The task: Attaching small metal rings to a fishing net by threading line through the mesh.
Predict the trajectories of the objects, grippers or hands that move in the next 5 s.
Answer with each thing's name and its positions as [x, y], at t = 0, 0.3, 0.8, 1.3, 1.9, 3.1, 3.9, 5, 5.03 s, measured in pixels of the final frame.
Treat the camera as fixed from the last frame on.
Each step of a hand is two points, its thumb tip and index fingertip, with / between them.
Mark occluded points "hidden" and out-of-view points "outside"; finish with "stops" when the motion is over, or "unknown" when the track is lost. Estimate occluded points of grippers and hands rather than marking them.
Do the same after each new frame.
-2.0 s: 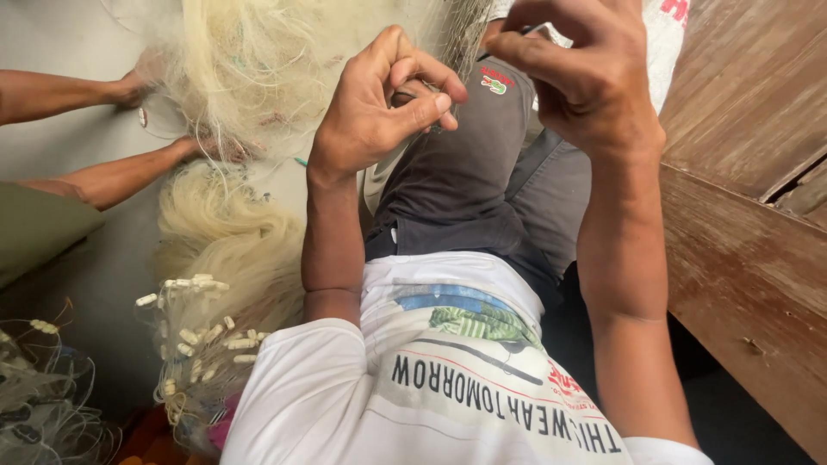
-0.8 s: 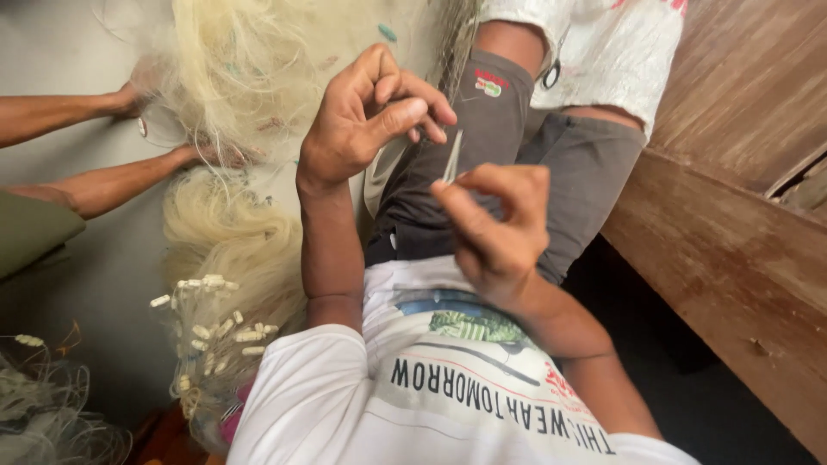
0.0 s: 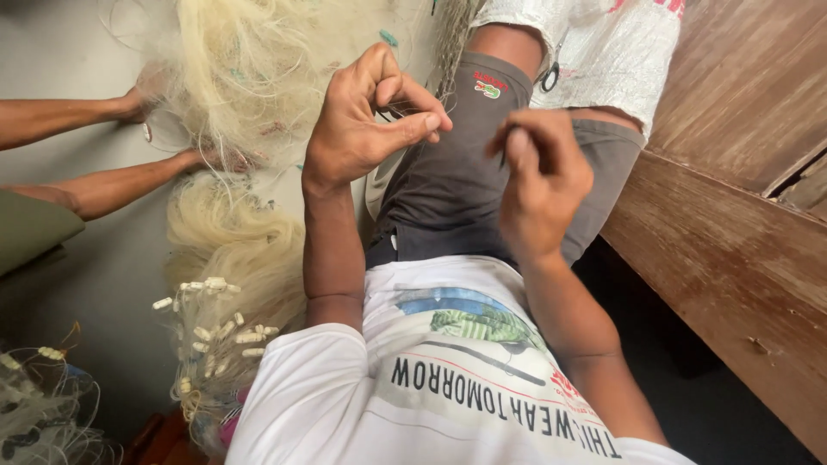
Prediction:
dark netting needle: [505, 151] [467, 110] [533, 135] [510, 151] [523, 181] [479, 209] [503, 230] [522, 211] [521, 211]
small green-handled scissors: hidden [391, 116] [385, 109] [387, 116] [388, 123] [401, 129] [406, 139] [410, 115] [412, 114]
gray fishing net: [451, 45] [452, 43] [445, 37] [447, 40] [445, 44] [449, 63] [452, 67] [436, 16] [438, 16]
left hand: [437, 122]/[377, 102] [438, 127]/[381, 106] [431, 115]/[381, 101] [434, 124]/[406, 104] [432, 133]/[408, 115] [439, 139]/[417, 127] [439, 152]/[418, 141] [450, 123]/[442, 109] [450, 123]/[443, 109]
right hand: [512, 137]/[508, 125] [458, 121]/[470, 90] [556, 176]/[554, 162] [486, 151]/[482, 141] [495, 174]/[489, 166] [467, 205]/[459, 200] [490, 226]/[478, 223] [501, 207]/[494, 203] [500, 207]/[494, 203]

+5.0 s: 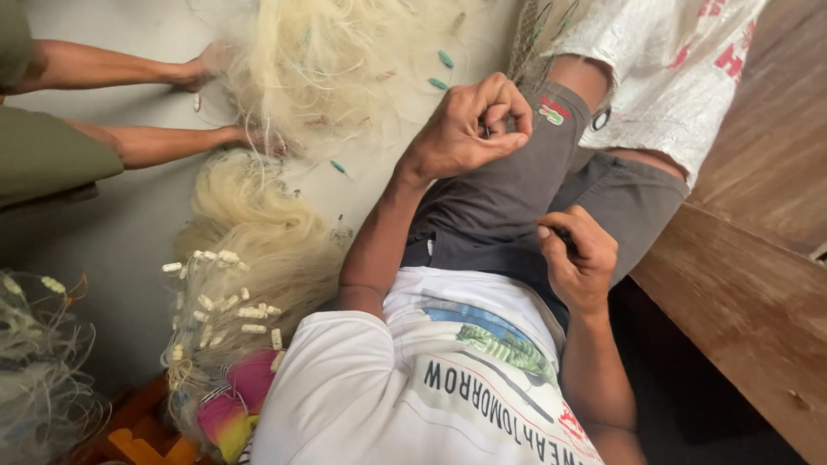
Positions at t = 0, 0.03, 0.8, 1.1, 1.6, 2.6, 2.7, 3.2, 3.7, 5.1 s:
dark netting needle: [563, 238] [562, 238] [582, 220] [586, 220] [577, 222] [513, 235] [514, 226] [522, 177] [531, 123] [607, 143]
small green-handled scissors: [485, 128] [486, 127] [484, 119] [490, 145] [483, 146] [487, 122] [488, 125] [488, 131] [489, 139] [491, 140]
gray fishing net: [532, 45] [534, 46] [541, 64] [538, 66] [544, 64] [536, 70] [537, 72] [528, 71] stops
left hand: [518, 142]/[518, 128] [518, 143]/[518, 128] [510, 132]/[486, 111] [508, 122]/[482, 116] [510, 139]/[527, 118] [518, 142]/[523, 133] [519, 145]/[525, 134] [497, 129]/[501, 132] [496, 111]/[501, 125] [502, 113]/[505, 120]
right hand: [542, 230]/[538, 225] [542, 230]/[538, 226] [558, 213]/[556, 208] [562, 211]/[559, 206] [554, 210]/[552, 205] [500, 226]/[499, 207] [491, 218]/[487, 195] [501, 184]/[501, 151] [532, 135]/[525, 105] [635, 164]/[652, 150]

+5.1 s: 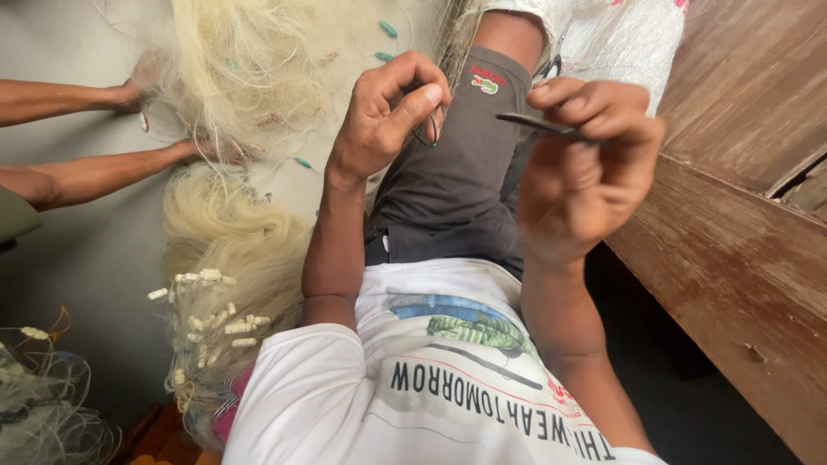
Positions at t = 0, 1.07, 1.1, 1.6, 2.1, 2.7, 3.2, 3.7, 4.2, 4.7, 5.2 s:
dark netting needle: [543, 125] [470, 112] [470, 112] [471, 94] [500, 109] [530, 126] [540, 154] [547, 166] [546, 178] [510, 141] [469, 99]
small green-handled scissors: [430, 129] [428, 133] [428, 133] [434, 122] [439, 111] [435, 113] [420, 98] [431, 128] [428, 132] [424, 132] [411, 111]
gray fishing net: [456, 39] [466, 34] [465, 33] [463, 30] [466, 37] [467, 41] [470, 51] [476, 57] [476, 56] [477, 70] [433, 19]
left hand: [436, 97]/[442, 103] [429, 102]/[431, 115] [429, 103]/[431, 116] [443, 89]/[442, 99] [439, 99]/[439, 99] [440, 99]/[447, 84] [445, 114]/[443, 115] [431, 112]/[433, 111] [433, 118]/[433, 117] [436, 155]/[433, 154] [395, 94]/[404, 78]
right hand: [576, 146]/[594, 127] [471, 120]/[475, 114] [471, 120]/[475, 114] [451, 85]/[457, 59] [626, 121]/[620, 106] [507, 117]/[512, 106] [516, 147]/[517, 141] [521, 157]/[524, 150] [524, 171]/[522, 163] [438, 255]/[437, 238] [479, 66]/[445, 54]

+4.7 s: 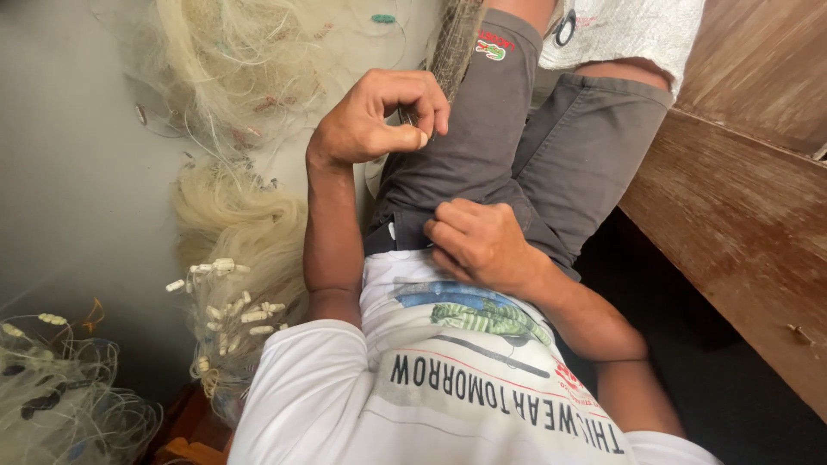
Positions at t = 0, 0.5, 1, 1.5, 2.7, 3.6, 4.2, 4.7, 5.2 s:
dark netting needle: [497, 121] [449, 79] [450, 63] [441, 59] [430, 52] [441, 92] [463, 169] [480, 209] [461, 205]
small green-handled scissors: [406, 119] [383, 99] [362, 63] [366, 77] [374, 82] [358, 77] [356, 86] [362, 93] [365, 99]
gray fishing net: [456, 45] outside [395, 91] [403, 72] [387, 117] [403, 54] [401, 43] [413, 45] [408, 44]
left hand: [420, 142]/[417, 141] [364, 82]/[370, 63] [346, 42]/[360, 30] [354, 56]/[354, 46] [368, 63]/[355, 52] [344, 58]/[338, 47] [351, 66]/[331, 62] [356, 63]/[341, 66] [373, 69]/[341, 70]
right hand: [431, 247]/[428, 229] [454, 42]/[418, 31] [433, 56]/[431, 55] [419, 51]/[417, 54] [419, 33]/[395, 23] [422, 87]/[422, 83] [463, 150]/[450, 140] [499, 190]/[464, 199] [477, 183]/[445, 195]

